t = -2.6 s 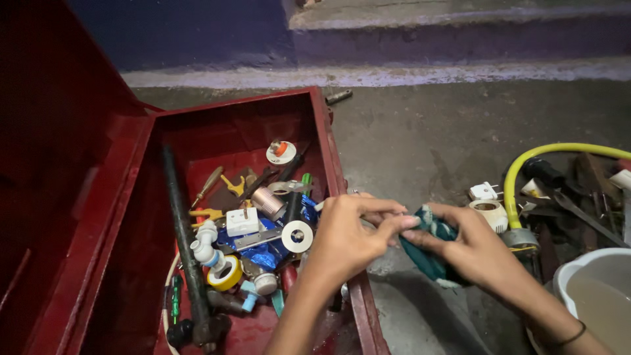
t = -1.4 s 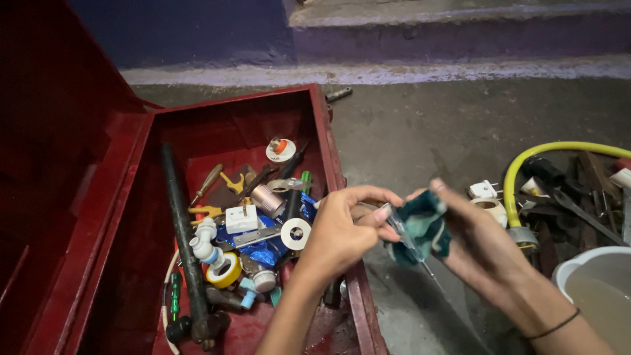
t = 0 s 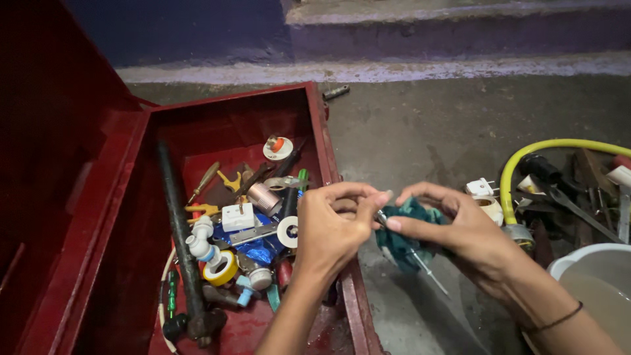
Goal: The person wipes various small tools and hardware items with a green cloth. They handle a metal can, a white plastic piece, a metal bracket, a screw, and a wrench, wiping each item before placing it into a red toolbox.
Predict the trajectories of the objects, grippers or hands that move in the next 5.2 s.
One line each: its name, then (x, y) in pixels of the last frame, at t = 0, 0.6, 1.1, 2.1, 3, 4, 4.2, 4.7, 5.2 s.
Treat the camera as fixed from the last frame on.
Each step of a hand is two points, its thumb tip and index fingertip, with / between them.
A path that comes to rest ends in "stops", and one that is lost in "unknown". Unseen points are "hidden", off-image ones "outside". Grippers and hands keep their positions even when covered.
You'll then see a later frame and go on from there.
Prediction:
green cloth: (412, 235) (413, 225) (417, 252) (420, 247) (421, 249) (421, 246) (419, 245) (418, 234) (475, 191)
clear-handled tester screwdriver: (410, 248) (396, 233) (406, 245) (381, 210) (375, 215) (367, 203) (351, 193) (184, 239) (210, 255)
left hand: (384, 196)/(381, 199) (376, 183)/(374, 192) (378, 188)/(378, 182) (372, 182)/(364, 168) (356, 179)/(352, 171) (339, 172)/(341, 159) (316, 160)/(320, 150) (225, 207)/(214, 194) (311, 172)/(320, 145)
right hand: (395, 225)/(397, 211) (388, 236)/(399, 210) (398, 231)/(401, 214) (400, 232)/(413, 216) (395, 243)/(401, 216) (399, 228)/(414, 211) (398, 226)/(415, 209) (405, 205)/(406, 206) (476, 189)/(478, 161)

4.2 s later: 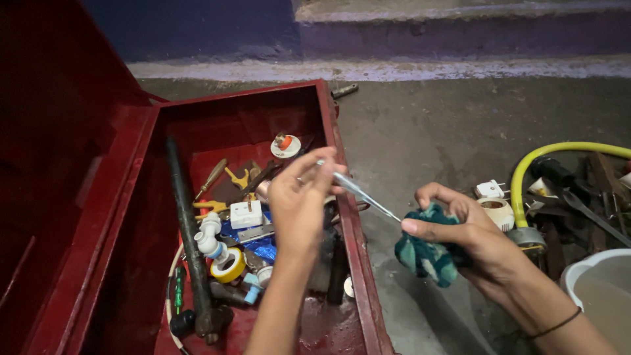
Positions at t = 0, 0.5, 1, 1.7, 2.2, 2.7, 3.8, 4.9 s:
green cloth: (429, 248) (427, 237) (486, 195) outside outside outside (536, 290) (534, 223)
clear-handled tester screwdriver: (361, 194) (192, 236) (215, 253) stops
white plastic jug: (603, 296) (603, 296) (603, 296) (603, 296) (582, 311) (394, 239) (381, 176) (406, 170)
long chrome ring spanner: hidden hidden outside outside outside outside outside (464, 264)
grey open-end wrench: (597, 217) (597, 217) (597, 217) (597, 217) (597, 217) (597, 217) (487, 293) (532, 322)
left hand: (326, 160)/(330, 151) (233, 206)/(222, 192) (321, 172)/(330, 145) (629, 291)/(599, 246) (534, 248)/(537, 238) (399, 196)/(411, 186) (350, 157)/(347, 132) (454, 294)/(440, 267)
right hand: (408, 229)/(426, 212) (415, 207)/(416, 208) (488, 193)/(490, 165) outside outside outside (498, 273)/(496, 231) (515, 213)/(508, 208)

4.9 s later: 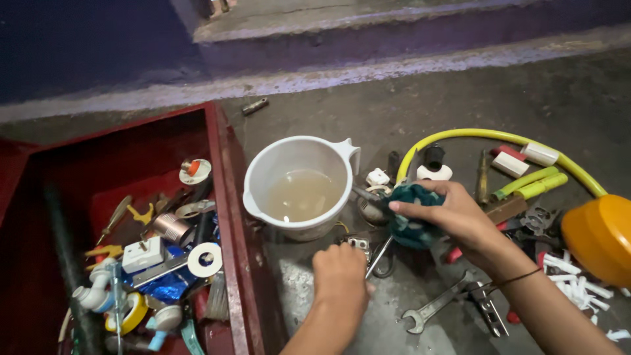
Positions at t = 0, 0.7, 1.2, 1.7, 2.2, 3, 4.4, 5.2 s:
green cloth: (413, 215) (415, 217) (384, 219) (299, 258) (281, 253) (287, 244) (281, 231) (314, 226)
long chrome ring spanner: (379, 257) (354, 251) (272, 246) (172, 293) (182, 282) (192, 266) (187, 243) (178, 247)
left hand: (368, 289)/(355, 266) (333, 255)/(322, 253) (275, 246)/(238, 253) (149, 290)/(129, 297) (153, 285)/(148, 279) (157, 277)/(133, 299) (140, 273)/(140, 280) (139, 275)/(126, 278)
right hand: (395, 209)/(395, 203) (403, 195)/(402, 189) (371, 187)/(367, 191) (289, 217)/(286, 220) (271, 247)/(272, 232) (261, 242)/(277, 213) (280, 200)/(275, 206) (297, 206)/(295, 205)

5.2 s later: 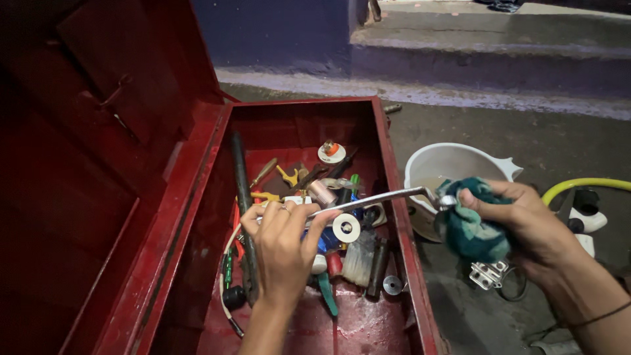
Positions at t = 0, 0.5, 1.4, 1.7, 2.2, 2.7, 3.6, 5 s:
green cloth: (473, 223) (471, 248) (456, 257) (455, 255) (459, 251) (466, 217) (432, 203) (449, 219)
long chrome ring spanner: (360, 203) (361, 214) (355, 219) (353, 217) (350, 217) (351, 212) (354, 217) (362, 218)
left hand: (333, 215)/(317, 215) (340, 216)/(322, 208) (316, 220)/(322, 210) (312, 218)/(320, 206) (319, 216)/(319, 209) (319, 219)/(318, 225) (327, 224)/(328, 222) (326, 226)/(341, 211)
right hand: (463, 200)/(454, 200) (441, 234)/(430, 215) (430, 237)/(450, 243) (428, 228)/(442, 229) (424, 220)/(444, 239) (459, 182)/(448, 200) (413, 210)/(430, 204) (449, 236)/(433, 224)

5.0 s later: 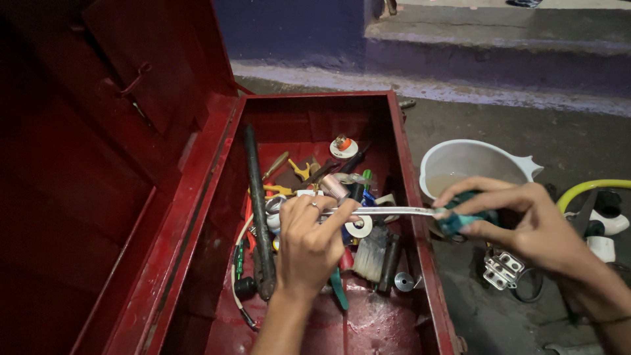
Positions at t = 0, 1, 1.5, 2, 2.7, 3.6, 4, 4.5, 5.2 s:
green cloth: (463, 215) (430, 218) (429, 217) (441, 215) (437, 225) (441, 213) (424, 218) (435, 215) (455, 217)
long chrome ring spanner: (375, 211) (369, 215) (371, 222) (372, 220) (367, 222) (365, 215) (366, 217) (376, 220) (380, 219)
left hand: (337, 218)/(353, 203) (341, 225)/(361, 204) (353, 227)/(371, 210) (345, 227)/(366, 207) (340, 222)/(348, 214) (335, 224)/(348, 210) (336, 228)/(352, 210) (364, 224)/(370, 211) (361, 217)/(370, 209)
right hand: (463, 232)/(447, 220) (416, 231)/(411, 217) (412, 232)/(409, 218) (419, 228)/(424, 221) (422, 242)/(427, 223) (425, 229)/(419, 207) (416, 232)/(414, 216) (416, 236)/(421, 221) (436, 241)/(440, 226)

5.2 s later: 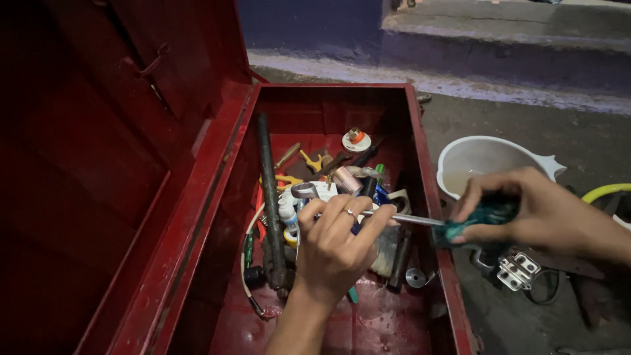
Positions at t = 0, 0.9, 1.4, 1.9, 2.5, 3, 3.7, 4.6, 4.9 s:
green cloth: (475, 219) (457, 221) (456, 217) (428, 205) (432, 225) (449, 233) (449, 187) (430, 180) (427, 166)
long chrome ring spanner: (398, 217) (398, 223) (392, 219) (391, 216) (392, 219) (396, 236) (394, 211) (394, 201) (392, 187)
left hand: (378, 214)/(388, 206) (367, 216)/(384, 210) (362, 221)/(372, 200) (385, 214)/(369, 205) (395, 219)/(381, 204) (367, 200)/(362, 224) (318, 182)/(330, 221) (308, 178)/(339, 222) (310, 180)/(351, 226)
right hand: (454, 242)/(459, 227) (438, 243)/(442, 221) (451, 238)/(449, 213) (435, 227)/(422, 208) (437, 229)/(429, 206) (464, 241)/(468, 225) (442, 222)/(430, 207) (401, 217)/(394, 197) (398, 210)/(393, 193)

